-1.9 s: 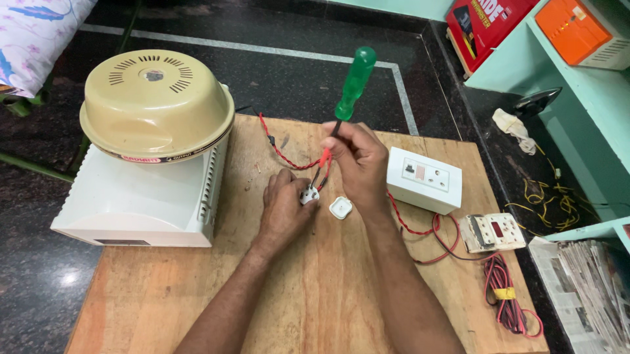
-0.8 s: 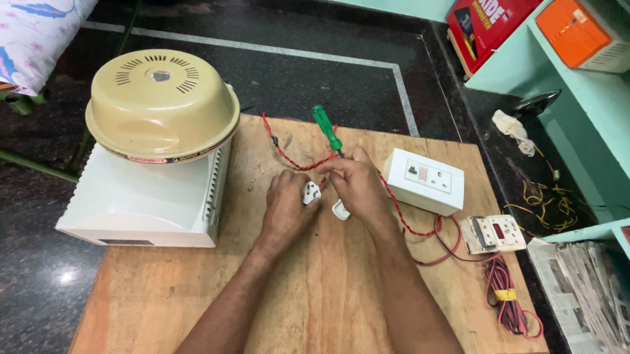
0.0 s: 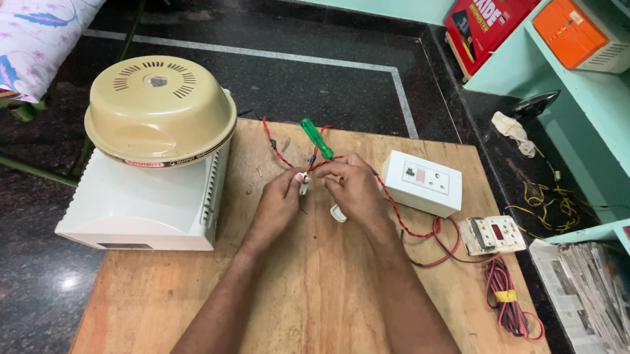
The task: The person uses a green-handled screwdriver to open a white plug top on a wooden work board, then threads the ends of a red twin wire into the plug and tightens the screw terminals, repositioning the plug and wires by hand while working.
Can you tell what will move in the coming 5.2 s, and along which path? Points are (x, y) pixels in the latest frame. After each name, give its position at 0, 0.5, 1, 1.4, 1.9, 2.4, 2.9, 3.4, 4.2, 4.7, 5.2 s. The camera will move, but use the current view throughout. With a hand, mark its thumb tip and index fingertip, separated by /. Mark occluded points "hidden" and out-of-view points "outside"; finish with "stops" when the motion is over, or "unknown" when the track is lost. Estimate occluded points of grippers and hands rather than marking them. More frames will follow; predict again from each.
green-handled screwdriver: (326, 151) (318, 156) (312, 158) (308, 156) (309, 155) (308, 154) (314, 158) (314, 157) (313, 161) (314, 158) (311, 153)
left hand: (299, 175)/(305, 173) (298, 174)/(304, 186) (299, 175)/(306, 187) (298, 174)/(305, 185) (299, 175)/(305, 185) (294, 172)/(306, 184) (298, 172)/(307, 185) (297, 173)/(308, 184) (299, 171)/(305, 180) (301, 173)/(313, 181) (296, 171)/(311, 182)
right hand: (324, 180)/(318, 172) (315, 183)/(313, 177) (312, 182)/(312, 175) (310, 182)/(312, 177) (308, 183)/(313, 179) (309, 181)/(315, 177) (315, 182)/(319, 181) (314, 181)/(318, 179) (317, 184)/(322, 184) (316, 181)/(320, 180) (313, 187)/(312, 177)

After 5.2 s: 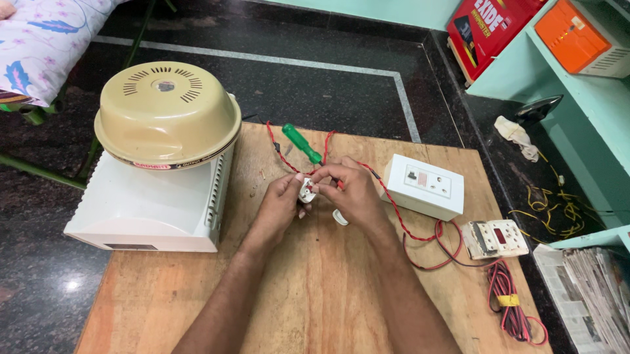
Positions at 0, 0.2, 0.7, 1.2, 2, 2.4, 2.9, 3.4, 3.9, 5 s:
green-handled screwdriver: (314, 156) (315, 158) (343, 144) (336, 149) (369, 124) (433, 114) (489, 180) (423, 216) (367, 238) (409, 166)
left hand: (299, 174)/(314, 185) (299, 175)/(314, 186) (296, 177)/(310, 181) (313, 198)/(312, 190) (305, 182)/(309, 178) (311, 174)/(316, 173) (401, 258)/(388, 265) (323, 237)/(326, 231) (322, 237)/(327, 234) (300, 116)/(326, 140)
right hand: (316, 190)/(315, 180) (314, 188)/(317, 180) (346, 157)/(347, 144) (341, 159)/(343, 148) (369, 134)/(364, 125) (433, 120)/(422, 110) (540, 166)/(495, 173) (450, 211)/(452, 196) (399, 239)/(404, 228) (446, 172)/(440, 174)

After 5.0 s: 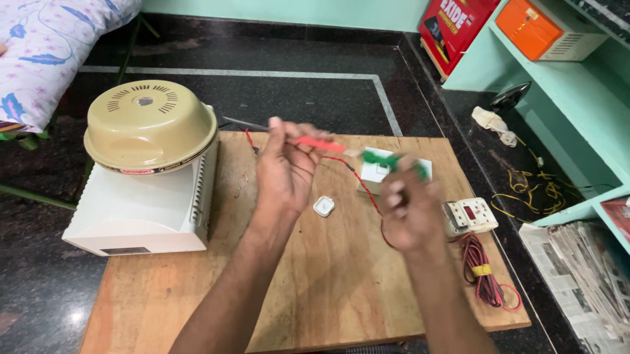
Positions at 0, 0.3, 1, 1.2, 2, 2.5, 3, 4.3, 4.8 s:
green-handled screwdriver: (370, 156) (462, 114) (416, 125) (399, 124) (386, 129) (384, 127) (386, 128) (387, 130) (359, 127)
red twisted twin wire: (330, 158) (330, 158) (301, 166) (299, 166) (303, 163) stops
left hand: (268, 120)/(293, 139) (289, 161)/(285, 162) (291, 183)/(297, 180) (288, 183)/(297, 180) (291, 187)/(300, 179) (285, 183)/(298, 181) stops
right hand: (404, 159)/(401, 162) (553, 118)/(519, 108) (467, 107)/(453, 91) (450, 109)/(438, 84) (443, 118)/(400, 115) (442, 116)/(398, 114) (444, 120)/(396, 115) (446, 124)/(395, 119) (402, 106)/(402, 91)

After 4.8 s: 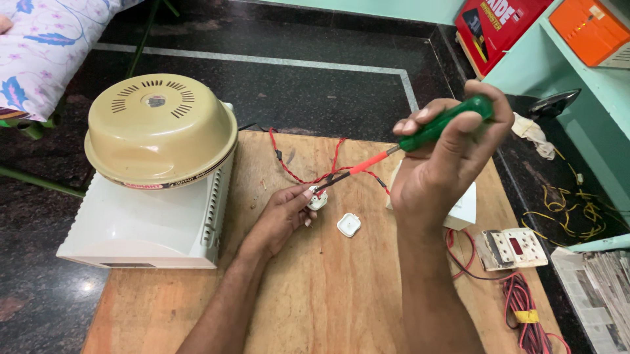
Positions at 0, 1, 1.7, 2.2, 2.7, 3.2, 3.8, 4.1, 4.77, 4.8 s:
green-handled screwdriver: (408, 144) (388, 135) (389, 131) (388, 126) (394, 131) (406, 116) (364, 99) stops
right hand: (472, 125)/(467, 104) (400, 115)/(451, 81) (389, 111)/(466, 66) (399, 119)/(454, 76) (413, 112)/(458, 77) (397, 113)/(449, 75) (342, 126)/(349, 118) (341, 125)/(335, 110) (336, 127)/(337, 111) (334, 126)/(336, 112)

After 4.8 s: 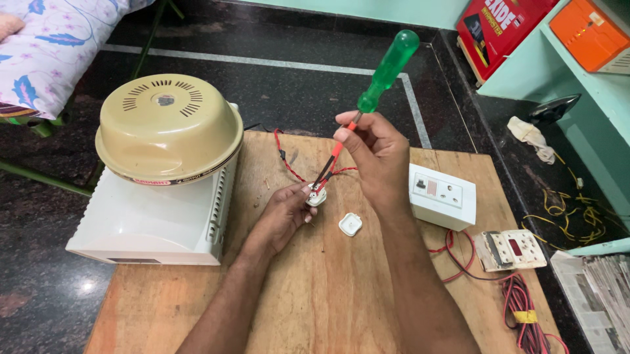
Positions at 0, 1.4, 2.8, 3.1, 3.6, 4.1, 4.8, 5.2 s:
green-handled screwdriver: (367, 102) (365, 101) (384, 95) (387, 93) (356, 172) (352, 210) hidden hidden
right hand: (338, 128)/(340, 114) (341, 131)/(340, 111) (360, 125)/(356, 107) (362, 123)/(358, 105) (366, 190)/(363, 177) (364, 221)/(367, 213) (328, 197)/(325, 184) (330, 201)/(325, 187)

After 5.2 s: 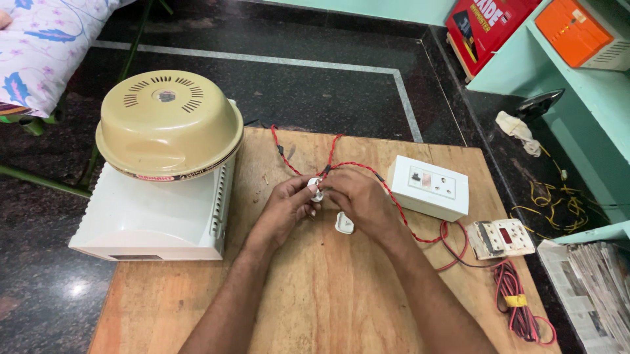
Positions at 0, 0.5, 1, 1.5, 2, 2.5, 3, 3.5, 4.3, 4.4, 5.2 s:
white plug body: (316, 190) (317, 190) (318, 187) (309, 182) (309, 182) (310, 183) (312, 183) (313, 187) (312, 187) (312, 187) (307, 180)
left hand: (315, 185)/(324, 181) (315, 183)/(327, 182) (327, 197)/(324, 174) (304, 178)/(313, 171) (299, 178)/(311, 173) (304, 178)/(314, 171) (307, 181)/(317, 173) (305, 181)/(318, 174) (306, 181)/(319, 174) (306, 181)/(319, 174) (302, 176)/(312, 167)
right hand: (328, 195)/(322, 181) (324, 184)/(327, 182) (327, 179)/(316, 181) (327, 194)/(321, 187) (337, 180)/(335, 187) (342, 180)/(336, 181) (344, 159)/(337, 166) (327, 166)/(331, 173) (326, 168)/(331, 177) (325, 168)/(331, 177) (326, 175)/(322, 175)

